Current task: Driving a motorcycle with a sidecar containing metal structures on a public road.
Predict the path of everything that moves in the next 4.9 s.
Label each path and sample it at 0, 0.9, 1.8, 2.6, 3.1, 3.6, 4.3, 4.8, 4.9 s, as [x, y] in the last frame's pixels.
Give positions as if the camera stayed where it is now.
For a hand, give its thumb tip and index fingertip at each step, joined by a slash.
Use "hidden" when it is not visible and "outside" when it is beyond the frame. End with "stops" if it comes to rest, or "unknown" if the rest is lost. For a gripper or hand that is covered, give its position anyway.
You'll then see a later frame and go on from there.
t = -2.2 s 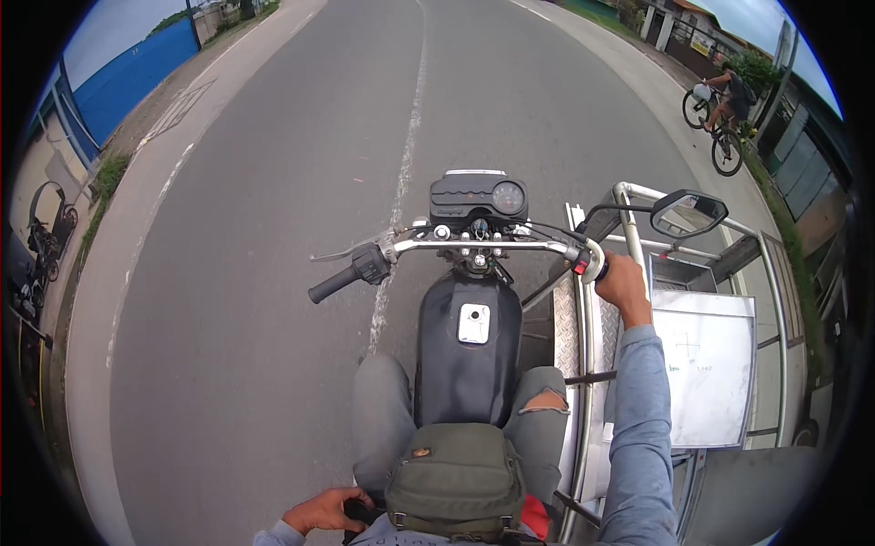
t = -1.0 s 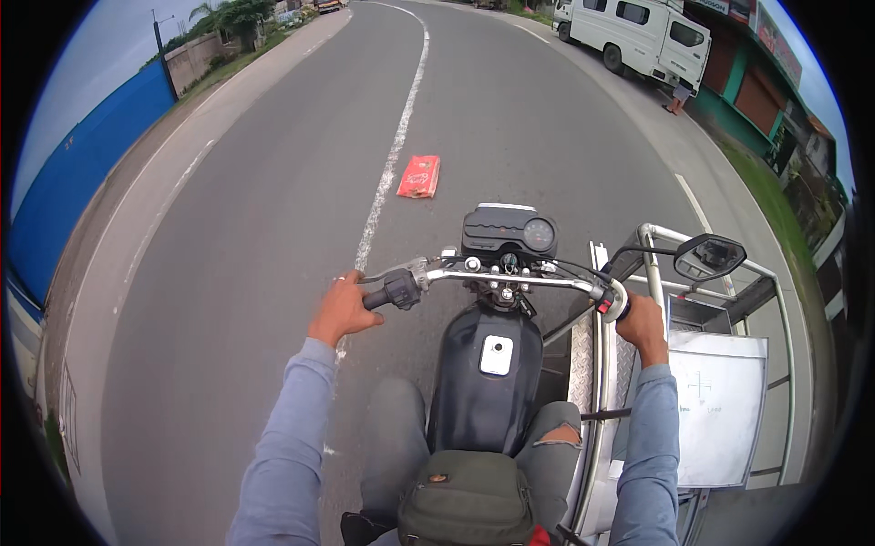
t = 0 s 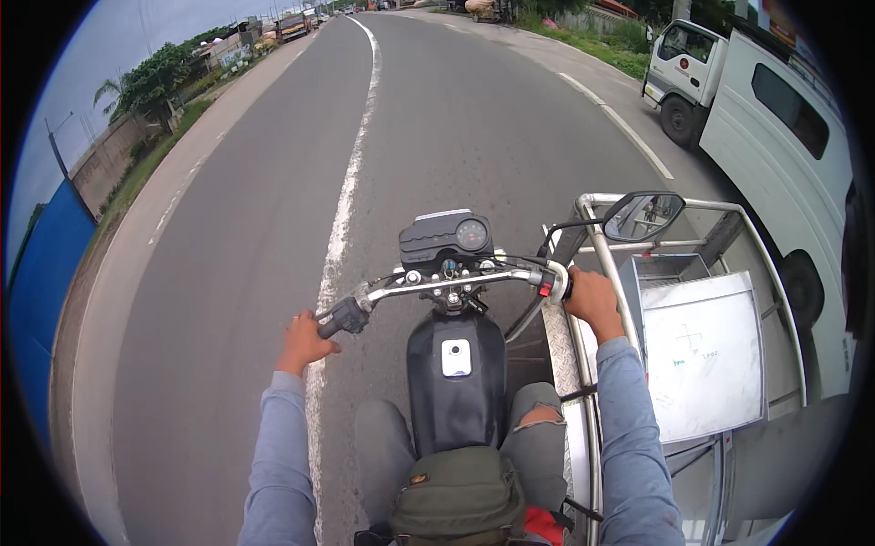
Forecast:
left hand: [334, 342]/[320, 327] [345, 337]/[338, 328] [344, 340]/[332, 326] [344, 339]/[328, 323] [344, 338]/[332, 323] [342, 334]/[332, 321] [337, 325]/[330, 316] [339, 337]/[328, 324] [347, 329]/[335, 321]

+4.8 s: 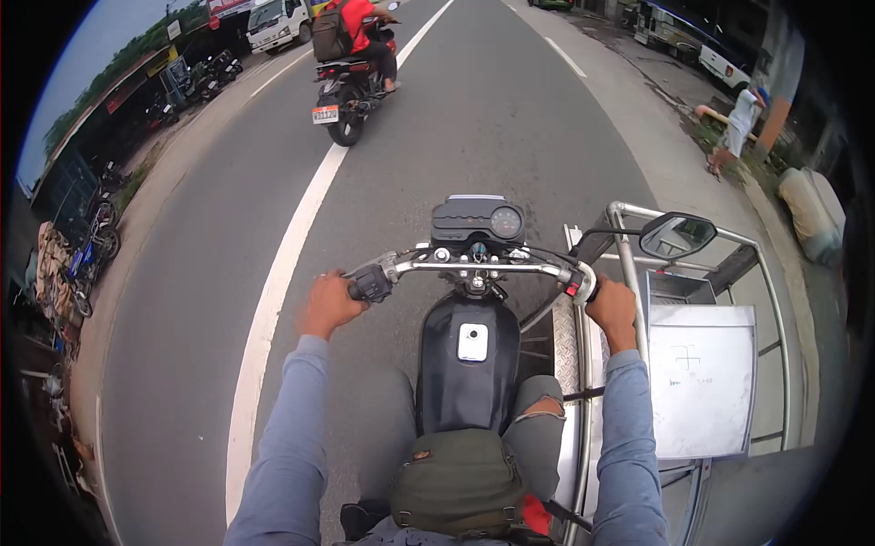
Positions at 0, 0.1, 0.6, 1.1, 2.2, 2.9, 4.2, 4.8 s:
black motorcycle with metal sidecar: [472, 341] [490, 342] [480, 340] stops

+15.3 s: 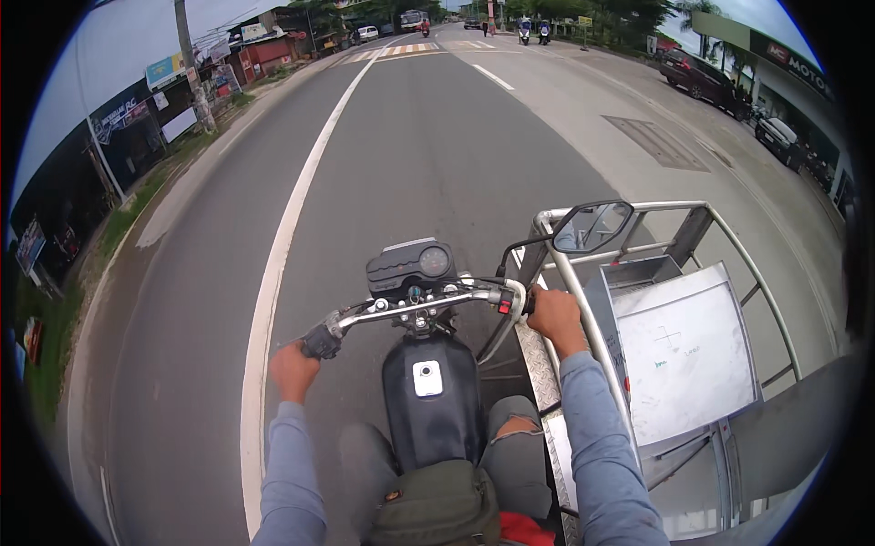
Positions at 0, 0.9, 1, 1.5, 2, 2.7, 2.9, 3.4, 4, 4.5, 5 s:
left hand: [310, 353]/[305, 343] [306, 354]/[301, 344] [308, 353]/[302, 343] [305, 353]/[298, 340] [301, 349]/[295, 338] [306, 351]/[300, 339] [305, 354]/[299, 342] [309, 352]/[303, 339] [312, 350]/[306, 341] [319, 353]/[308, 342] [334, 358]/[307, 343]

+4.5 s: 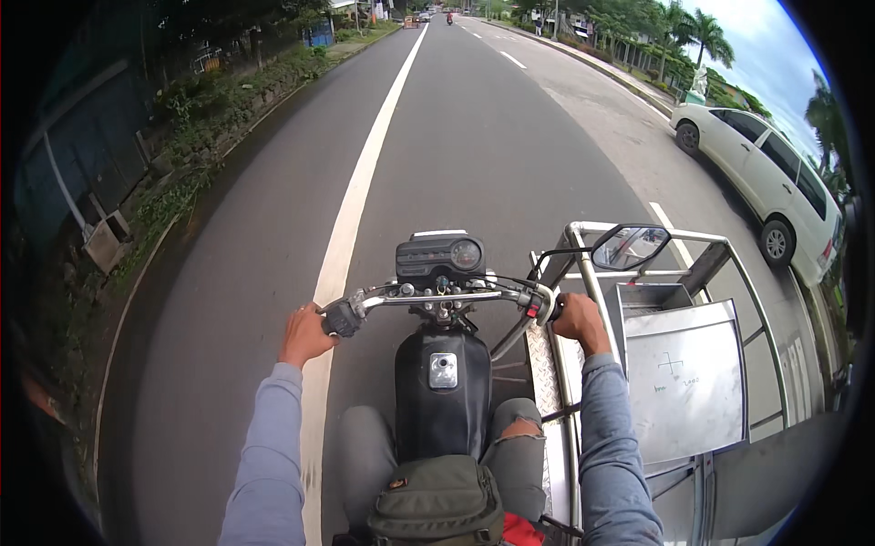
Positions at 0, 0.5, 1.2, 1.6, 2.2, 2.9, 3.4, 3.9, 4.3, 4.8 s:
left hand: [335, 331]/[325, 318] [350, 338]/[323, 320] [351, 338]/[324, 324] [339, 337]/[326, 320] [334, 332]/[328, 320] stops

